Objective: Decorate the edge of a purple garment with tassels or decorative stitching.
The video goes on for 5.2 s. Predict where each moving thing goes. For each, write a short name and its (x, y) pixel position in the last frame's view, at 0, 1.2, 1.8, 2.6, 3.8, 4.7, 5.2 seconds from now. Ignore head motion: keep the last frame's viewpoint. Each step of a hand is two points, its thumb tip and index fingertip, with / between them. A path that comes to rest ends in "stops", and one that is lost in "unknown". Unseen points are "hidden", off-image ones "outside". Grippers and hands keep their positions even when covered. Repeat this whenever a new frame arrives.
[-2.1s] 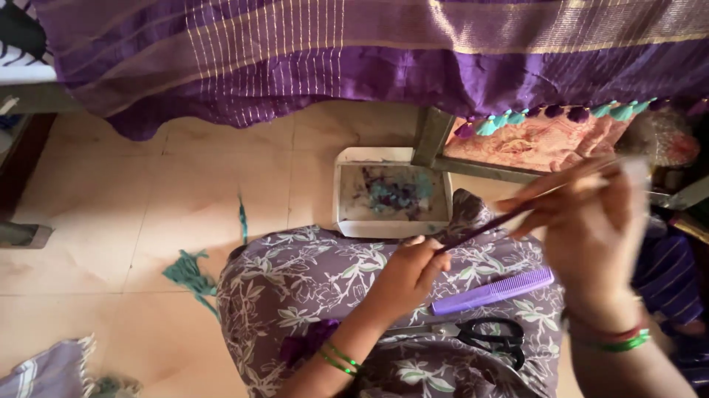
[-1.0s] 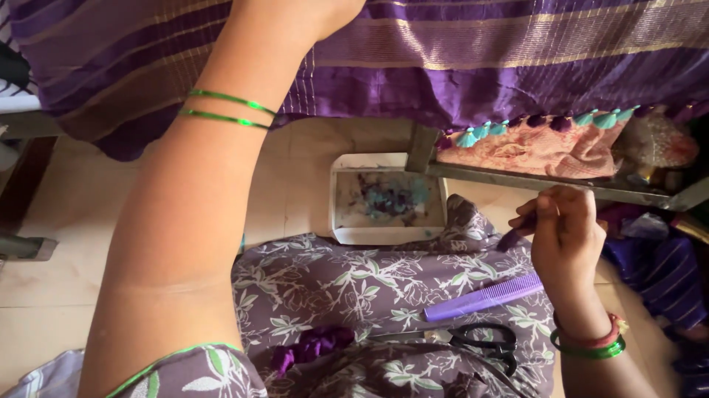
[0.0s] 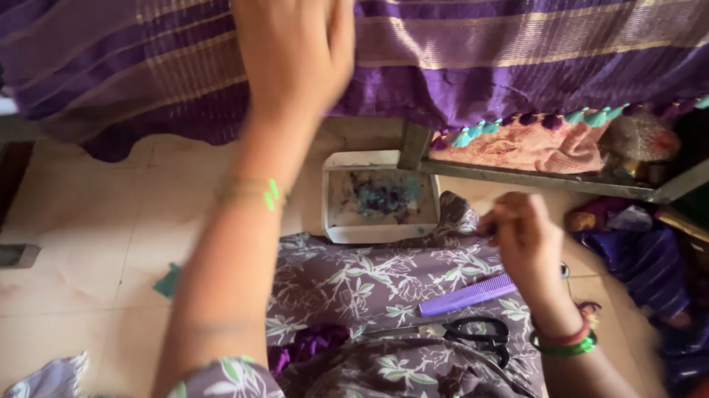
purple saree with gold stripes: (371, 61) (356, 86) (348, 86) (349, 87) (354, 85) (351, 84) (361, 90)
purple tassel thread bundle: (487, 230) hidden (425, 209) (415, 205) (433, 181) (512, 114) (444, 215)
thin metal needle: hidden hidden hidden hidden (460, 153) (655, 57) hidden
right hand: (502, 208)/(501, 204) (444, 179)/(443, 176) (441, 179)/(439, 180) (436, 178)/(438, 176) (478, 139)/(486, 138) (703, 74)/(672, 81) (500, 273)/(483, 275)

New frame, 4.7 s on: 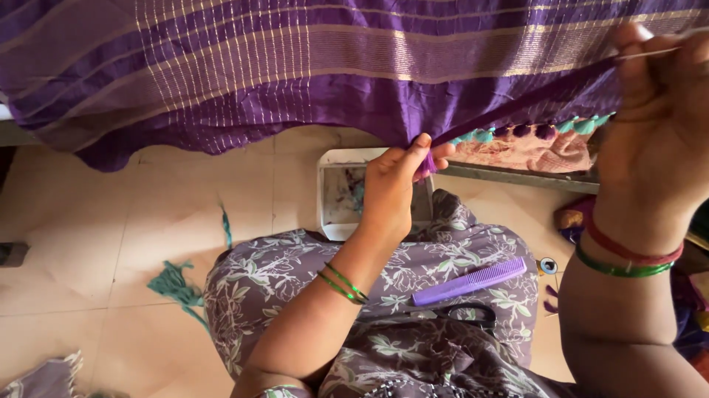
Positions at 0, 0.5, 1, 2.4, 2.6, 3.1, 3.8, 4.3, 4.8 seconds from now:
purple saree with gold stripes: (360, 75) (372, 81) (370, 77) (374, 76) (379, 70) (368, 73) (369, 67) (362, 68) (366, 74)
purple tassel thread bundle: (515, 106) (448, 203) (434, 171) (440, 195) (427, 198) (418, 180) stops
lavender plastic comb: (470, 283) (470, 283) (470, 283) (470, 283) (470, 283) (450, 277) (513, 180) (518, 151) (509, 164)
left hand: (424, 144)/(430, 161) (440, 167)/(442, 159) (432, 168)/(441, 171) (452, 146)/(438, 173) (449, 146)/(431, 172) (440, 142)/(443, 149) (434, 145)/(437, 153) (427, 141)/(433, 151) (427, 141)/(432, 154)
right hand: (692, 69)/(664, 75) (501, 259)/(484, 262) (453, 149)/(436, 157) (455, 176)/(444, 184) (459, 202)/(465, 186) (470, 287)/(454, 276) (469, 203)/(457, 186) (466, 176)/(445, 173) (462, 183)/(452, 173)

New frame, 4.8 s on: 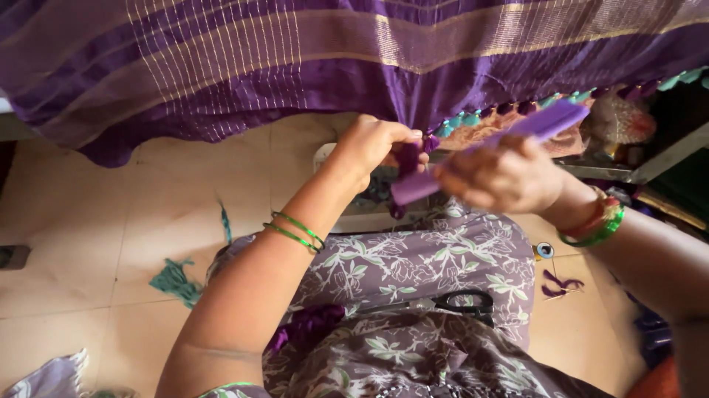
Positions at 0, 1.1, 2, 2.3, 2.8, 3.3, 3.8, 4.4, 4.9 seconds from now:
purple saree with gold stripes: (349, 62) (354, 61) (357, 54) (347, 60) (347, 62) (345, 61) (351, 69) (347, 63) (368, 65)
purple tassel thread bundle: (404, 171) (405, 179) (410, 164) hidden hidden hidden hidden (422, 172) (420, 181)
lavender plastic comb: (491, 149) (434, 291) stops
black-handled scissors: (434, 302) (434, 302) (534, 320) (567, 277) (544, 186) (543, 164) (536, 231) (456, 309) (456, 309)
left hand: (414, 129)/(420, 142) (413, 139)/(393, 161) (435, 132)/(422, 145) (421, 136)/(415, 127) (414, 148)/(403, 129) (413, 150)/(398, 134) (424, 143)/(414, 139) (423, 153)/(434, 154) (433, 152)/(427, 152)
right hand: (450, 170)/(439, 161) (453, 229)/(451, 221) (560, 345)/(541, 325) (579, 316)/(567, 300) (582, 230)/(567, 209) (593, 204)/(572, 168) (558, 266)/(541, 238) (449, 174)/(440, 166) (446, 142)/(443, 145)

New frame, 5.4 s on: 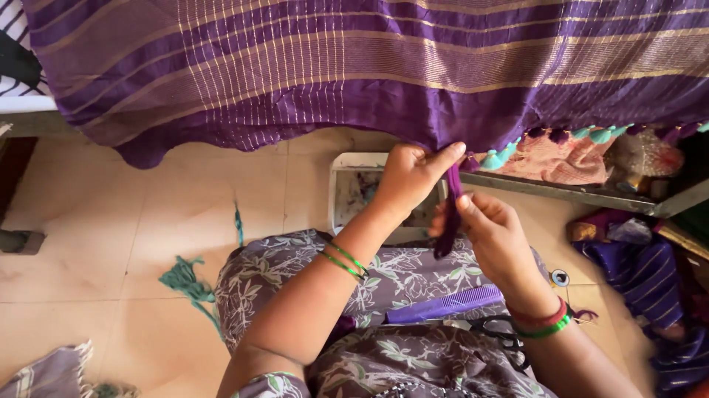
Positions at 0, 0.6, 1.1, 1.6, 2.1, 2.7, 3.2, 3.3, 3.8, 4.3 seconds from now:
purple tassel thread bundle: (451, 212) (470, 205) (450, 204) (449, 182) (446, 188) (444, 196) (443, 203) (442, 196) (477, 184) (465, 184)
left hand: (459, 149)/(456, 169) (451, 163)/(455, 170) (456, 167)/(466, 170) (443, 178)/(451, 180) (455, 159)/(452, 162) (453, 154)/(450, 158) (452, 169)/(444, 161) (449, 158)/(443, 153) (450, 158)/(453, 161) (451, 155)/(448, 159)
right hand: (467, 195)/(446, 204) (482, 205)/(463, 217) (449, 224)/(438, 240) (460, 149)/(445, 152) (459, 168)/(448, 166) (455, 165)/(447, 162) (460, 148)/(459, 143) (462, 158)/(451, 160) (530, 154)/(527, 163) unknown

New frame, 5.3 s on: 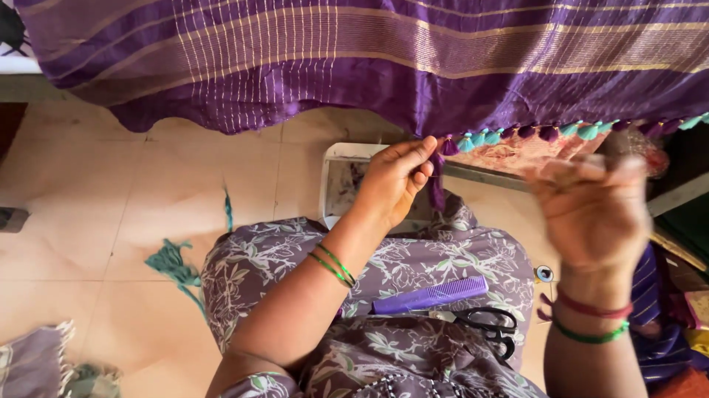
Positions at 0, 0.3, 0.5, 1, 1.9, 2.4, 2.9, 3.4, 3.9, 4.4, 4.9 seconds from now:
purple saree with gold stripes: (381, 61) (383, 62) (386, 60) (388, 61) (382, 58) (393, 63) (395, 63) (390, 61) (386, 62) (397, 59) (393, 61)
purple tassel thread bundle: (436, 182) (435, 167) (440, 166) (438, 167) (441, 165) (417, 189) (420, 185) (423, 144) (400, 156) hidden hidden
thin gold thread: hidden hidden hidden (433, 208) (434, 192) (437, 165) (441, 136) (413, 135) (413, 158) (413, 180) hidden
left hand: (427, 144)/(436, 145) (428, 143)/(436, 146) (438, 149)/(446, 153) (435, 146)/(445, 150) (436, 148)/(446, 151) (439, 155)/(440, 162) (429, 152)/(434, 156) (421, 150)/(428, 148) (419, 148)/(416, 141) (425, 152)/(426, 147) (419, 150)/(420, 144)
right hand: (619, 181)/(607, 183) (665, 172)/(653, 164) (490, 188)/(487, 176) (456, 219)/(452, 169) (430, 211)/(447, 174) (467, 158)/(462, 154) (462, 120)/(458, 115) (418, 130)/(406, 124) (415, 123)/(419, 116) (460, 166)/(450, 161) (420, 127)/(419, 125)

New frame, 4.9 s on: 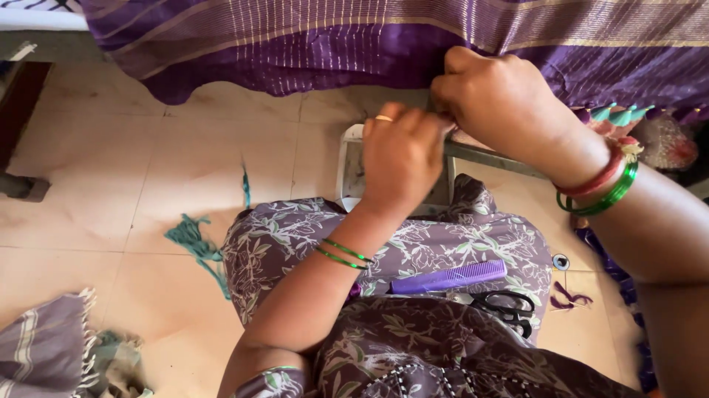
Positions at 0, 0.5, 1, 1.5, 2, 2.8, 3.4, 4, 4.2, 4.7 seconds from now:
purple saree with gold stripes: (423, 33) (411, 34) (419, 35) (420, 37) (408, 38) (404, 38) (403, 34) (420, 37) (426, 33) (422, 42)
purple tassel thread bundle: hidden hidden (423, 139) (427, 138) (454, 137) hidden hidden hidden hidden (452, 163)
left hand: (445, 130)/(447, 124) (442, 135)/(445, 128) (446, 132)/(444, 129) (445, 134)/(442, 128) (456, 140)/(446, 135) (465, 139)/(456, 139) (466, 147)/(462, 143) (460, 142)/(459, 137) (468, 144)/(469, 144) (471, 163)/(471, 161)
right hand: (447, 106)/(447, 103) (463, 134)/(462, 121) (468, 122)/(459, 122) (463, 113)/(465, 102) (471, 129)/(465, 127) (468, 134)/(470, 133) (491, 128)/(486, 120) (478, 139)/(477, 128) (484, 142)/(485, 131) (501, 119)/(507, 119)

